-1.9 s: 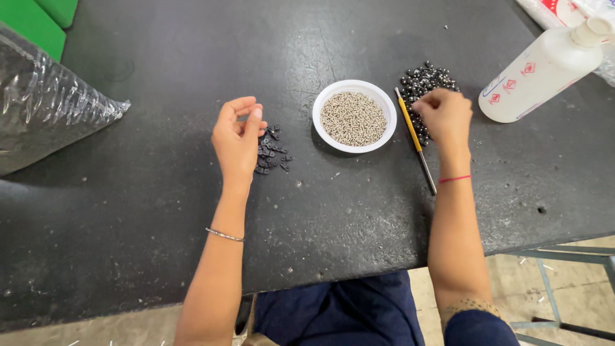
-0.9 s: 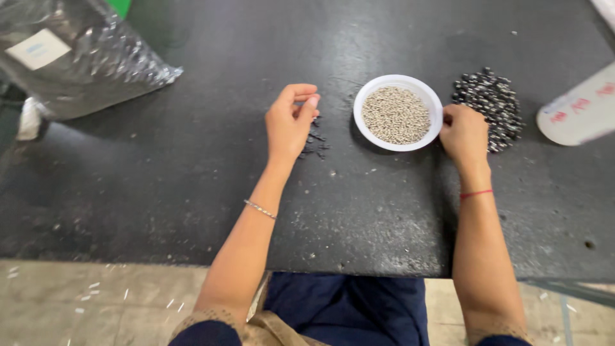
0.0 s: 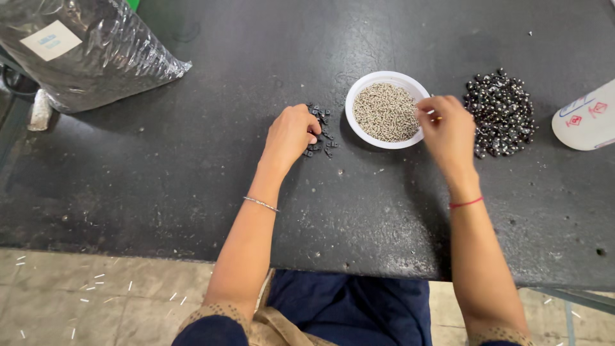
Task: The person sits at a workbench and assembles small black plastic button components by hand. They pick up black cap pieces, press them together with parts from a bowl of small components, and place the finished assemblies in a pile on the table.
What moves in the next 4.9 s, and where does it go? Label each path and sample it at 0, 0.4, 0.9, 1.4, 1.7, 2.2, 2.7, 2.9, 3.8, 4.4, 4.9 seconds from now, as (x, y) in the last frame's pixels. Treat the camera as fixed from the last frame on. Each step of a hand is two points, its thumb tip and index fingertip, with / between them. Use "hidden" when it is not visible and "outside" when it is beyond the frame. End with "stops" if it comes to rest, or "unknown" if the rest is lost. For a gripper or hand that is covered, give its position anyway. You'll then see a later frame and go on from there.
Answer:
small black plastic button cap: hidden (348, 119) (355, 120) (365, 121) (366, 123) (369, 127) (373, 125) (367, 120) (361, 115) (371, 122) (373, 124)
left hand: (313, 136)/(313, 131) (343, 122)/(337, 122) (351, 124)/(353, 114) (359, 125)/(359, 121) (361, 126)/(361, 122) (364, 132)/(365, 126) (369, 132)/(370, 123) (364, 125)/(362, 118) (361, 123)/(362, 113) (369, 129)/(367, 124) (369, 131)/(368, 126)
right hand: (420, 113)/(422, 107) (399, 122)/(396, 115) (394, 116)/(398, 113) (377, 124)/(376, 119) (371, 126)/(373, 121) (375, 129)/(374, 120) (381, 125)/(381, 120) (406, 112)/(406, 103) (398, 114)/(398, 111) (378, 123)/(380, 119) (378, 125)/(381, 119)

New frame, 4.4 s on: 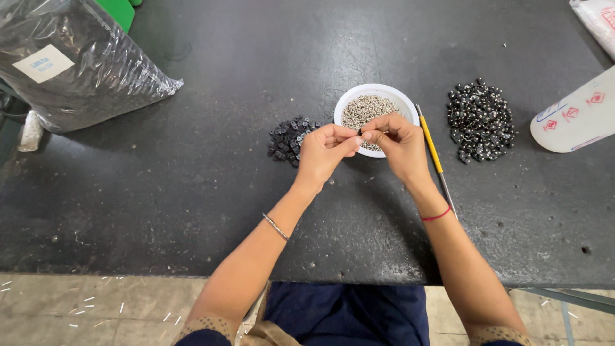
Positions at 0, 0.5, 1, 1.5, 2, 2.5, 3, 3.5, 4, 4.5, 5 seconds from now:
left hand: (357, 139)/(355, 134) (358, 142)/(357, 137) (360, 148)/(359, 143) (356, 141)/(355, 131) (308, 129)/(306, 125) (313, 132)/(309, 131) (315, 117)/(319, 112) (350, 135)/(353, 129) (352, 135)/(352, 129) (354, 139)/(356, 134) (349, 130)/(351, 124)
right hand: (366, 133)/(368, 130) (367, 135)/(369, 129) (366, 143)/(366, 138) (374, 136)/(375, 133) (477, 108)/(479, 101) (384, 131)/(383, 122) (379, 133)/(377, 128) (377, 128)/(378, 122) (362, 136)/(365, 130) (364, 137)/(367, 133) (372, 127)/(372, 120)

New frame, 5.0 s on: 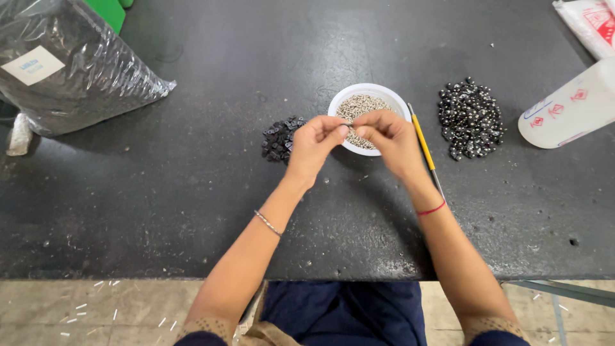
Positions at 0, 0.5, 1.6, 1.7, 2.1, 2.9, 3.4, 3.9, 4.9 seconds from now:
small black plastic button cap: (349, 125) (324, 113) (332, 124) (330, 124) (345, 125) (355, 131) (354, 137) (353, 135) hidden
left hand: (342, 129)/(343, 123) (324, 118)/(328, 113) (334, 127)/(334, 125) (333, 127)/(333, 125) (343, 130)/(344, 123) (351, 138)/(350, 133) stops
right hand: (364, 125)/(364, 119) (387, 120)/(386, 113) (372, 118)/(373, 114) (367, 122)/(367, 116) (360, 126)/(359, 121) (360, 132)/(356, 126) (358, 136)/(356, 134) (357, 135)/(357, 133) (472, 98)/(472, 93)

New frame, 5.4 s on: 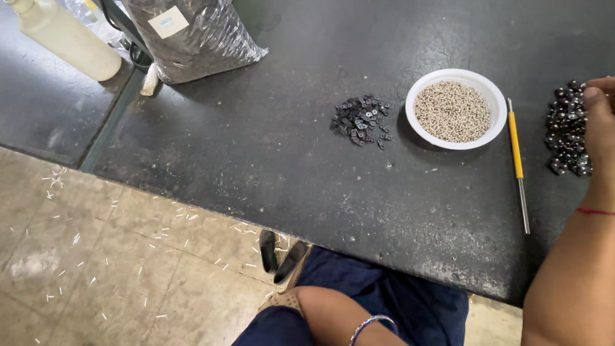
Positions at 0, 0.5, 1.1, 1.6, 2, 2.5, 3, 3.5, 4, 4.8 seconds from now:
small black plastic button cap: hidden hidden hidden hidden (416, 107) (428, 118) (430, 115) (429, 113) (430, 114) (433, 118)
right hand: (590, 93)/(587, 88) (590, 96)/(592, 89) (572, 96)/(575, 91) (519, 101)/(518, 94) (459, 122)/(456, 115) (456, 120)/(454, 113) (441, 114)/(436, 107) (439, 115)/(437, 109) (438, 115)/(437, 111) (440, 122)/(437, 114)

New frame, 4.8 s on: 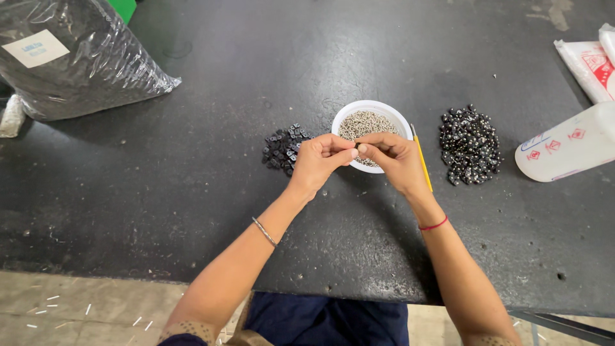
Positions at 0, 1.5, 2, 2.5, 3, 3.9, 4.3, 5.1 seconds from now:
small black plastic button cap: hidden hidden hidden hidden (334, 140) (347, 142) (349, 142) (355, 147)
left hand: (352, 153)/(353, 147) (291, 116)/(290, 112) (305, 140)/(307, 131) (306, 119)/(305, 116) (329, 138)/(333, 132) (341, 145)/(343, 139) (342, 145)/(344, 140) (351, 152)/(350, 145)
right hand: (364, 148)/(359, 141) (440, 123)/(446, 126) (418, 125)/(421, 123) (384, 142)/(383, 136) (381, 145)/(378, 138) (373, 140)/(372, 135) (360, 146)/(361, 141) (358, 149)/(361, 143)

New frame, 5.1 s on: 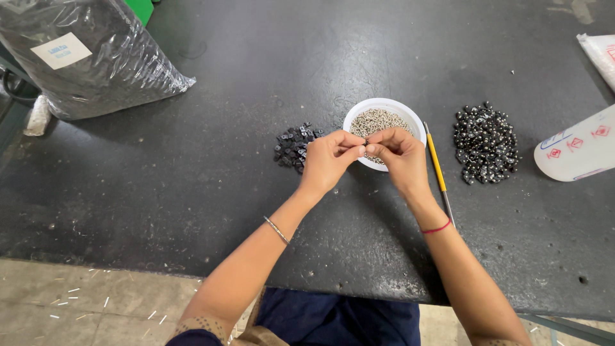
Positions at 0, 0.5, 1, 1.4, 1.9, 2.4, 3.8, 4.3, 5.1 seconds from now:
small black plastic button cap: (366, 143) (370, 149) (352, 127) (350, 126) (360, 134) (361, 134) (368, 149) (371, 147) hidden
left hand: (362, 149)/(361, 142) (365, 151)/(366, 146) (345, 129)/(346, 125) (349, 132)/(354, 120) (357, 143)/(357, 134) (359, 142)/(357, 137) (366, 155)/(365, 152) (367, 153)/(366, 143) (325, 139)/(323, 128)
right hand: (369, 146)/(372, 139) (373, 147)/(374, 144) (383, 143)/(382, 136) (378, 147)/(374, 140) (380, 138)/(380, 134) (375, 138)/(373, 133) (373, 150)/(374, 147) (375, 148)/(377, 145) (434, 123)/(434, 118)

